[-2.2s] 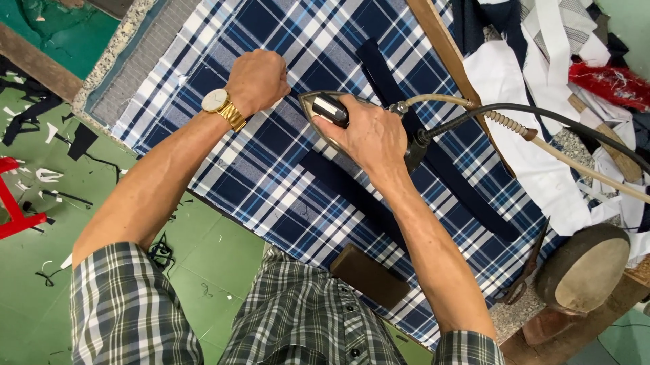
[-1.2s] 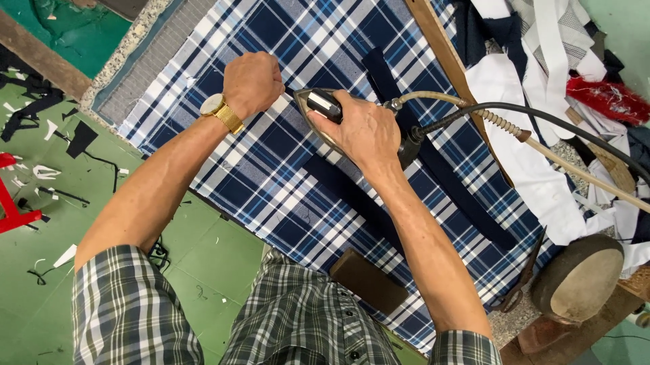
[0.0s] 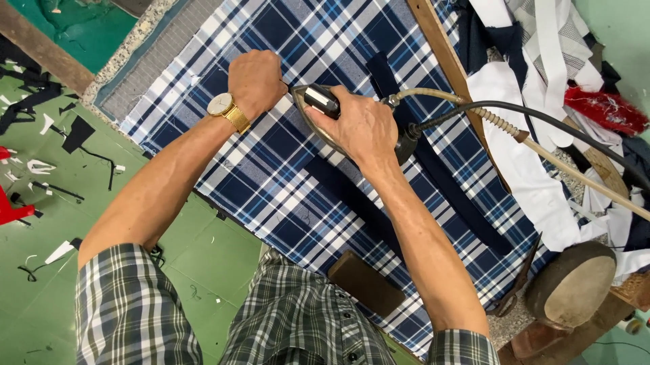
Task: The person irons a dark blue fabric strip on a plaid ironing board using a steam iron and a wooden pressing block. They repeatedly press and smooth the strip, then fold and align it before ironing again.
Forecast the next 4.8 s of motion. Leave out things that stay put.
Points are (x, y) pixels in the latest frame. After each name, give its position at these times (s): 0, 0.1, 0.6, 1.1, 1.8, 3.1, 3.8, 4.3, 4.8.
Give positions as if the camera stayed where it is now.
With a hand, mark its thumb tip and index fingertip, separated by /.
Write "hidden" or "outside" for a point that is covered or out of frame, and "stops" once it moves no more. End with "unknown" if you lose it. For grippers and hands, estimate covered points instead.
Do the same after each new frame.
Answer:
steam iron: (350, 125) (347, 122) (334, 112) (328, 104) (327, 110) (433, 244) outside (536, 362) outside
wooden pressing block: (366, 284) (366, 284) (366, 284) (374, 288) (363, 277) (329, 119) (313, 102) (316, 111) (325, 123)
left hand: (269, 82)/(269, 89) (270, 80)/(268, 90) (292, 166)/(276, 179) (374, 292)/(400, 269) (359, 303)/(386, 267) (324, 131)/(357, 109) (282, 107)/(327, 79) (297, 110)/(330, 88) (306, 122)/(342, 102)
right hand: (309, 108)/(334, 94) (306, 107)/(332, 94) (286, 96)/(319, 89) (281, 92)/(311, 77) (304, 95)/(315, 83) (418, 227)/(423, 227) outside (549, 350)/(547, 364) unknown

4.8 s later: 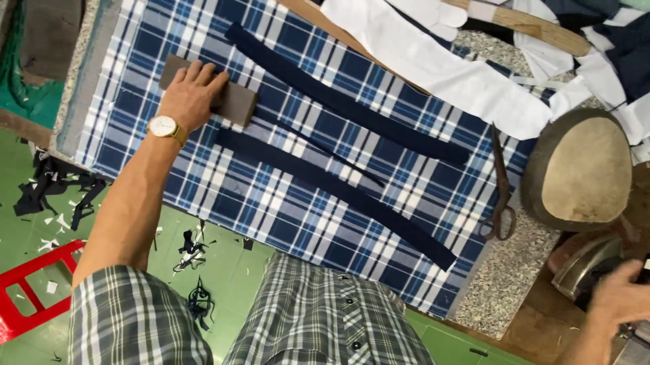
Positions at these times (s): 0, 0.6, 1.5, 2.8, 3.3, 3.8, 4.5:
steam iron: (593, 278) (575, 264) stops
wooden pressing block: (208, 91) (155, 82) (148, 86) stops
thin folded dark blue fabric strip: (289, 130) (289, 130) (341, 160) (363, 185) (375, 203) (374, 203) (335, 211)
left hand: (207, 102)/(226, 73) (160, 99)/(129, 63) (270, 137)/(274, 131) (303, 195)/(306, 198) (328, 211)/(329, 203) (324, 215)/(324, 216) (319, 171)/(343, 148)

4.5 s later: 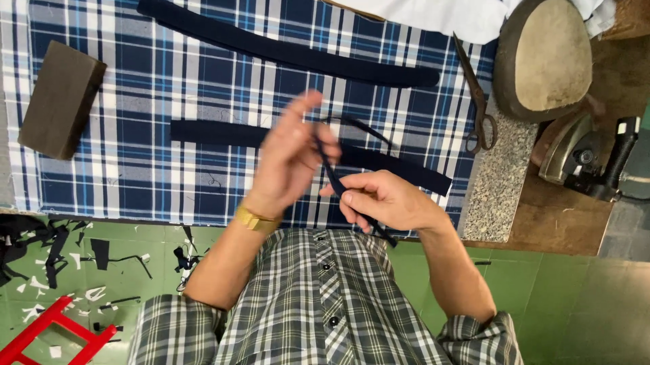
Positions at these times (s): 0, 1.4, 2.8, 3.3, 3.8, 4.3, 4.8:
thin folded dark blue fabric strip: (329, 170) (258, 150) (245, 147) (247, 148) (245, 148) (241, 152) (239, 152)
wide dark blue fabric strip: (313, 143) (312, 147) (306, 148) (315, 117) (308, 121) stops
left hand: (300, 130)/(317, 100) (334, 162)/(336, 159) (331, 159)/(332, 157) (322, 161)/(337, 159) (330, 156)/(334, 153) (313, 158)/(317, 153) (319, 165)/(326, 161)
right hand: (346, 198)/(327, 195) (388, 166)/(393, 158) (366, 161)/(368, 148) (383, 103)/(380, 98) (360, 164)/(361, 160) stops

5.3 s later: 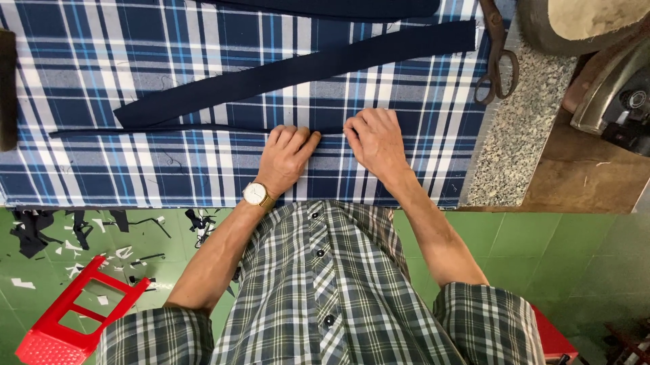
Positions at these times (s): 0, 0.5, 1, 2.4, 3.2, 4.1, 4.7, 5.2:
thin folded dark blue fabric strip: (203, 127) (200, 132) (198, 133) (173, 134) (175, 134) (180, 138) (181, 139) (198, 137)
left hand: (310, 143)/(320, 133) (311, 146)/(319, 132) (307, 149)/(317, 130) (288, 129)/(289, 126) (284, 135)/(290, 130) (291, 149)/(295, 128) (294, 149)/(300, 127) (307, 151)/(316, 128)
right hand: (346, 127)/(349, 129) (345, 123)/(350, 128) (345, 131)/(344, 126) (305, 129)/(305, 129) (309, 130)/(306, 129) (317, 132)/(311, 129) (320, 133)/(312, 131) (346, 135)/(340, 128)

